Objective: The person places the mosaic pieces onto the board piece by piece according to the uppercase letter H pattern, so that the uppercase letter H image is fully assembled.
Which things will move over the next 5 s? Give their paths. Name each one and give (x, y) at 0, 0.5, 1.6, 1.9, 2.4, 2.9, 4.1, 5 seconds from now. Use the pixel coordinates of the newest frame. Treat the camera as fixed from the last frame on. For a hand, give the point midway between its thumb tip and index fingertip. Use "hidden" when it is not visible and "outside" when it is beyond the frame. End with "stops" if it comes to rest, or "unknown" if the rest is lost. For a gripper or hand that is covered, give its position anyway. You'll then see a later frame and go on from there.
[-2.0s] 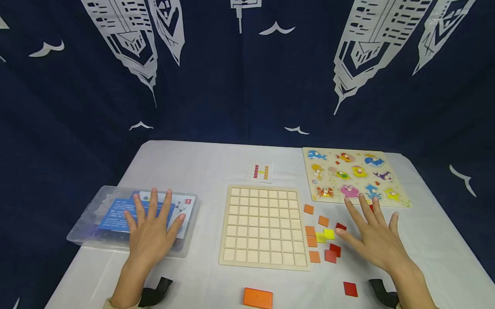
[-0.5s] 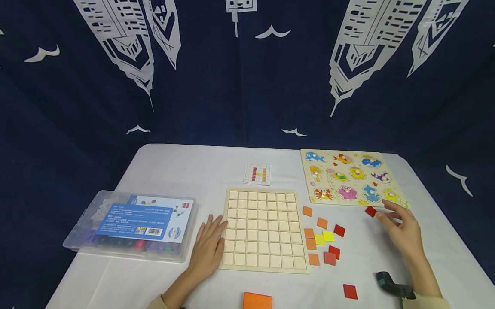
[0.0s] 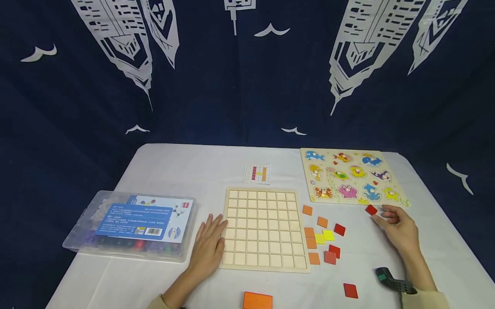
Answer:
red square mosaic tile: (371, 209) (371, 209) (375, 209) (366, 198) (299, 180) (256, 198) (252, 204) (252, 204)
right hand: (384, 212) (382, 213) (385, 212) (375, 201) (308, 183) (265, 199) (321, 201) (349, 226)

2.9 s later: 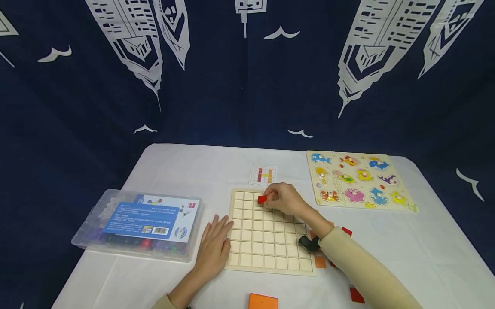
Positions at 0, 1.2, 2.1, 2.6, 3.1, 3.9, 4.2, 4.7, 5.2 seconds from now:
red square mosaic tile: (347, 232) (347, 232) (347, 232) (347, 232) (347, 232) (346, 232) (348, 231) (330, 211) (270, 207)
right hand: (271, 201) (328, 204) (356, 230) (354, 232) (354, 235) (354, 236) (355, 235) (337, 214) (279, 210)

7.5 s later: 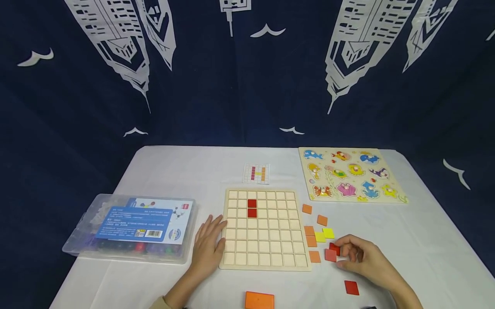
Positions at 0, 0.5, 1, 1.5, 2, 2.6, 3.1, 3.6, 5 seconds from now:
red square mosaic tile: (330, 255) (330, 255) (330, 255) (329, 253) (329, 240) (262, 220) (253, 223) stops
right hand: (339, 255) (337, 255) (337, 256) (338, 255) (337, 242) (271, 222) (262, 224) (280, 220) (340, 246)

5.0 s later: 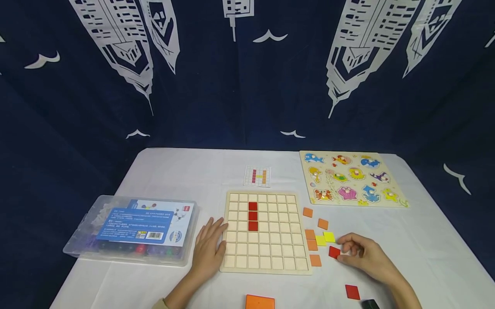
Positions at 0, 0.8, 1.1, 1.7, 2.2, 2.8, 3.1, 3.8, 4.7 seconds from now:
red square mosaic tile: (334, 252) (334, 251) (339, 247) (279, 227) (254, 235) stops
right hand: (341, 250) (342, 253) (345, 250) (288, 232) (263, 237) (266, 236) (294, 238) (359, 282) (356, 289)

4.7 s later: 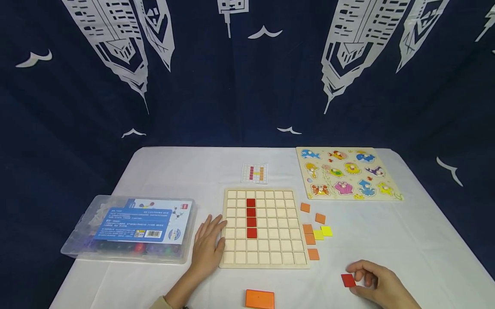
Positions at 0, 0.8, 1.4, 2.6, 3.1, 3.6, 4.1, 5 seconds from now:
red square mosaic tile: (349, 280) (345, 242) (267, 233) (252, 245) stops
right hand: (354, 281) (351, 245) (276, 237) (285, 232) (336, 223) (338, 228) stops

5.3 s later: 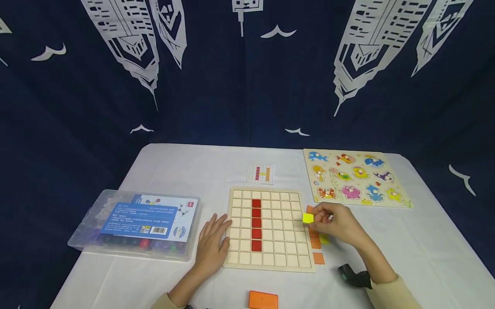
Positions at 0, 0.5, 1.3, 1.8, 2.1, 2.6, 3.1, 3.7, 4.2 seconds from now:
yellow square mosaic tile: (308, 218) (269, 222) stops
yellow square mosaic tile: (324, 239) (324, 239) (324, 239) (324, 239) (324, 239) (324, 239) (324, 239) (328, 234) (293, 216)
right hand: (317, 222) (277, 224) (311, 219) (335, 234) (333, 238) (331, 240) (331, 240) (334, 236) (302, 220)

